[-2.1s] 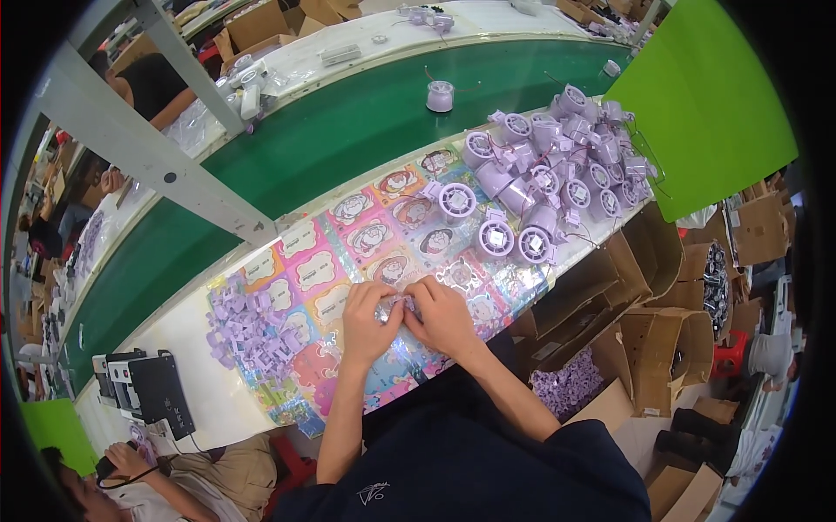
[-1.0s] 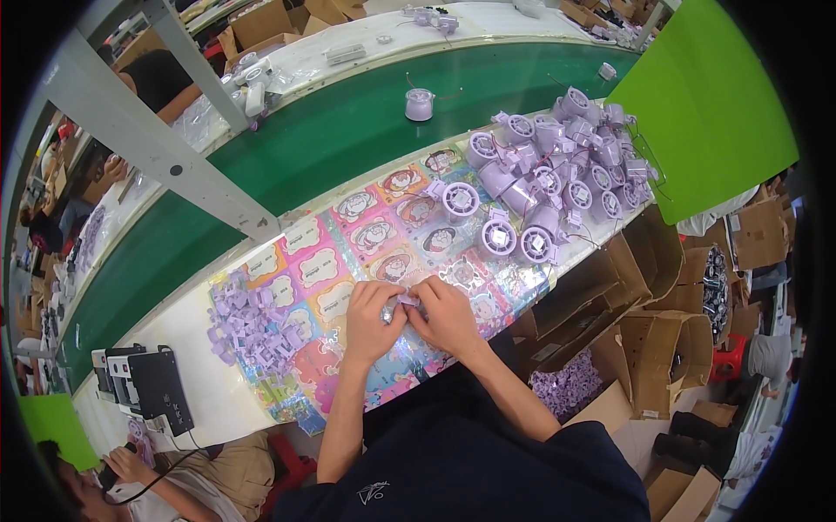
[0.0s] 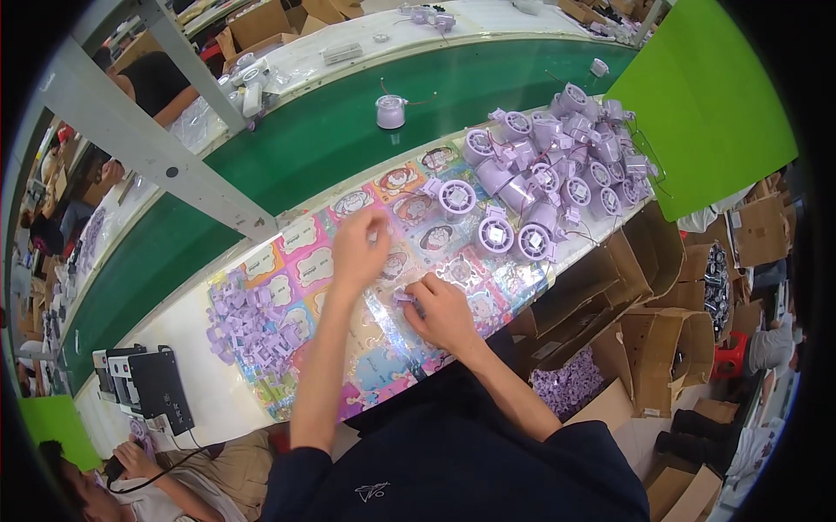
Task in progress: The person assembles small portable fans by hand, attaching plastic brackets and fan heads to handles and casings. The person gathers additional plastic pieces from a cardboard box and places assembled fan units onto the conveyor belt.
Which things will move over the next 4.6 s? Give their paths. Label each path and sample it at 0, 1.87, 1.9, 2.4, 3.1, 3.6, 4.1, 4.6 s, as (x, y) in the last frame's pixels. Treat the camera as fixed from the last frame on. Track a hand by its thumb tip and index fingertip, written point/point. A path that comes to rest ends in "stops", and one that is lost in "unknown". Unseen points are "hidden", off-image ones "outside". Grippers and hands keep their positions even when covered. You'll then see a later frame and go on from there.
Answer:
purple fan head with wire: (391, 111) (418, 301) (418, 300) (421, 306) (418, 313) stops
small purple plastic bracket: (404, 296) (442, 282) (441, 281) (435, 288) (430, 290) stops
left hand: (384, 230)/(384, 219) (427, 319)/(416, 275) (427, 318)/(416, 274) (421, 316)/(413, 282) (416, 294)/(418, 291) stops
right hand: (408, 305)/(412, 294) (445, 287)/(440, 261) (445, 286)/(439, 260) (438, 291)/(438, 264) (424, 297)/(430, 293) stops

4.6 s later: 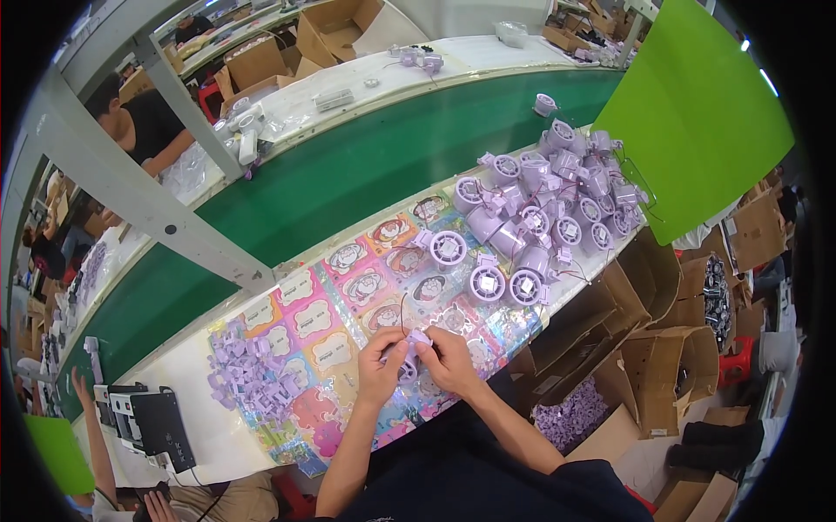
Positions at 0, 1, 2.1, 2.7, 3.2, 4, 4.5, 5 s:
purple fan head with wire: (408, 365) (403, 365) (359, 272) (426, 224) stops
small purple plastic bracket: (419, 338) (416, 343) (356, 249) hidden hidden hidden hidden hidden
right hand: (414, 346)/(423, 345) (411, 350)/(419, 346) (415, 339)/(424, 347) (414, 343)/(423, 350) (401, 334)/(412, 337) (340, 254)/(343, 265) (329, 253)/(334, 260) (330, 256)/(336, 264)

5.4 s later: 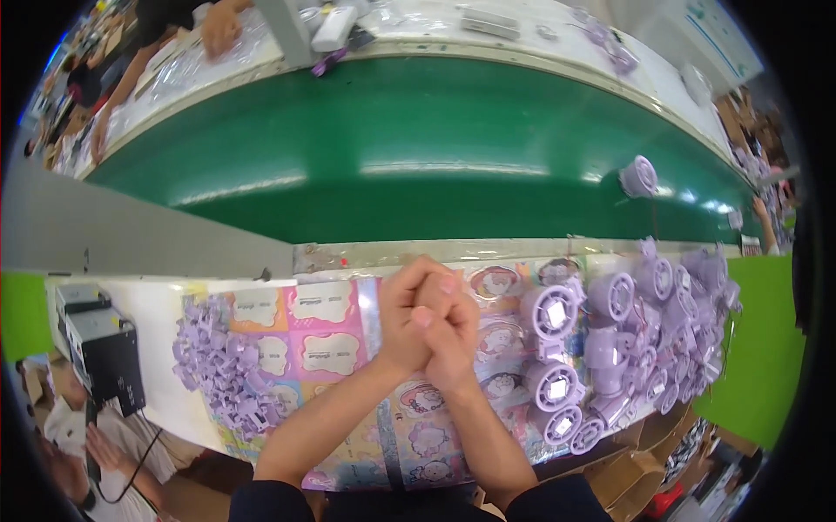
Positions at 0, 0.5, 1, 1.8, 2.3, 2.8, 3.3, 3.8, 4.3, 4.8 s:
purple fan head with wire: (637, 177) (637, 177) (637, 177) (637, 177) (518, 128) (351, 287) (362, 343) (389, 383) (379, 418) (427, 468)
small purple plastic bracket: hidden hidden hidden hidden hidden (466, 376) (477, 387) (431, 432) (440, 488) outside
left hand: (449, 281)/(447, 288) (458, 258)/(472, 252) (488, 274)/(486, 273) (534, 197)/(528, 184) (554, 177)/(571, 146) (382, 361)/(379, 326) (376, 415)/(365, 389) (416, 462)/(405, 441) (426, 485)/(432, 475) outside/(503, 516)
right hand: (422, 305)/(427, 318) (428, 287)/(453, 295) (265, 346)/(244, 328) (462, 399)/(462, 384) (458, 398)/(463, 378) (477, 390)/(480, 380) (470, 394)/(480, 376) (420, 445)/(427, 419) (431, 501)/(444, 480) outside/(509, 517)

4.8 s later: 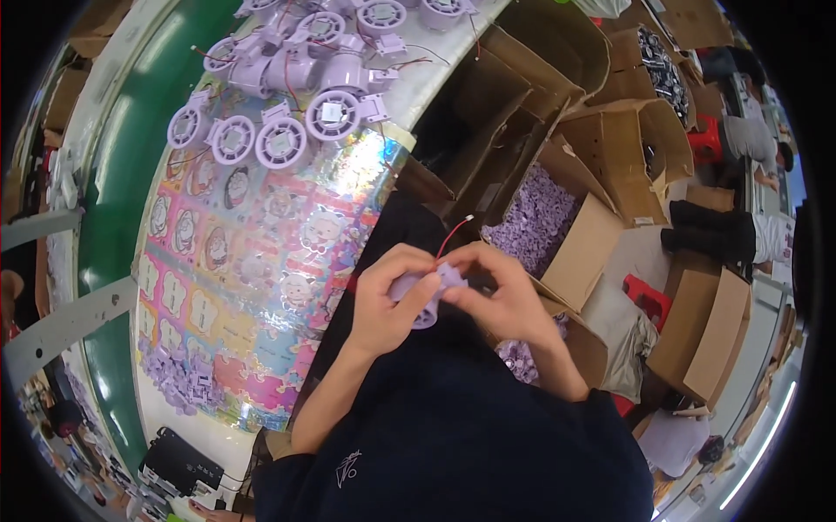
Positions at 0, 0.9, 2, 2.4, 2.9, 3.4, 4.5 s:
left hand: (435, 278)/(432, 269) (232, 186)/(233, 185) (257, 189)/(255, 189) (249, 305)/(242, 302) (225, 352)/(189, 363) (216, 353)/(188, 362) (215, 359)/(201, 359)
right hand: (445, 292)/(446, 263) (527, 349)/(527, 353) (531, 199)/(532, 199) (244, 253)/(238, 248) (231, 249)/(229, 245) (235, 253)/(231, 250) unknown

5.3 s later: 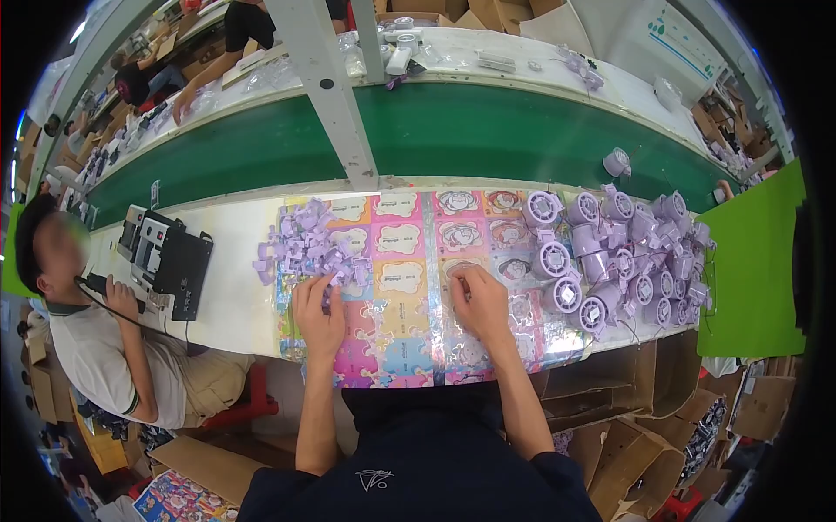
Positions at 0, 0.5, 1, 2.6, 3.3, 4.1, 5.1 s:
purple fan head with wire: (617, 163) (617, 163) (617, 163) (564, 152) (453, 221) (496, 255) (494, 267)
small purple plastic bracket: hidden (329, 280) hidden hidden hidden (504, 300) (488, 285)
left hand: (335, 289)/(330, 276) (332, 289)/(324, 277) (469, 265)/(469, 257) (477, 241)/(477, 236) (447, 207)/(463, 208) (468, 272)/(491, 256) (467, 294)/(491, 260)
right hand: (457, 279)/(458, 276) (455, 280)/(457, 276) (460, 281)/(473, 254) (565, 154)/(583, 144) (460, 257)/(467, 216) (507, 332)/(508, 307) (490, 303)/(491, 287)

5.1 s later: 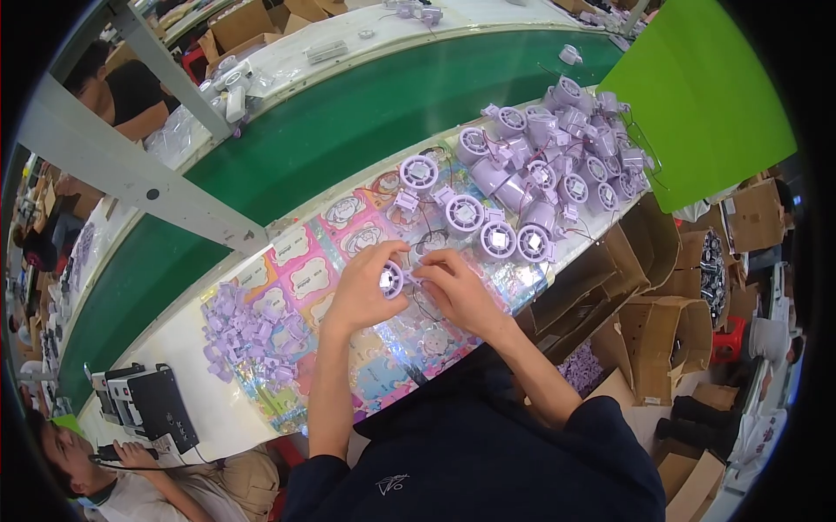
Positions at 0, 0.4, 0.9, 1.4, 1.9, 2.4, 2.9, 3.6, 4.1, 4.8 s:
purple fan head with wire: (388, 278) (390, 278) (400, 278) (398, 274) (395, 292) (413, 311) (466, 433) (491, 490) hidden hidden
small purple plastic bracket: (415, 273) (414, 276) (421, 268) (419, 257) (417, 269) (440, 286) hidden hidden hidden hidden
left hand: (401, 292)/(405, 249) (402, 290)/(408, 249) (412, 286)/(414, 251) (409, 264)/(406, 255) (403, 269)/(403, 265) (420, 284)/(422, 288) (433, 291)/(439, 291) (409, 269)/(420, 268) (430, 276)/(437, 278) (429, 292)/(434, 290)
right hand: (428, 287)/(419, 274) (425, 290)/(413, 274) (422, 275)/(422, 255) (421, 267)/(421, 246) (415, 281)/(414, 260) (436, 302)/(438, 288) (576, 384)/(573, 395) (484, 488)/(482, 488) (557, 392)/(558, 391) (545, 343)/(560, 339)

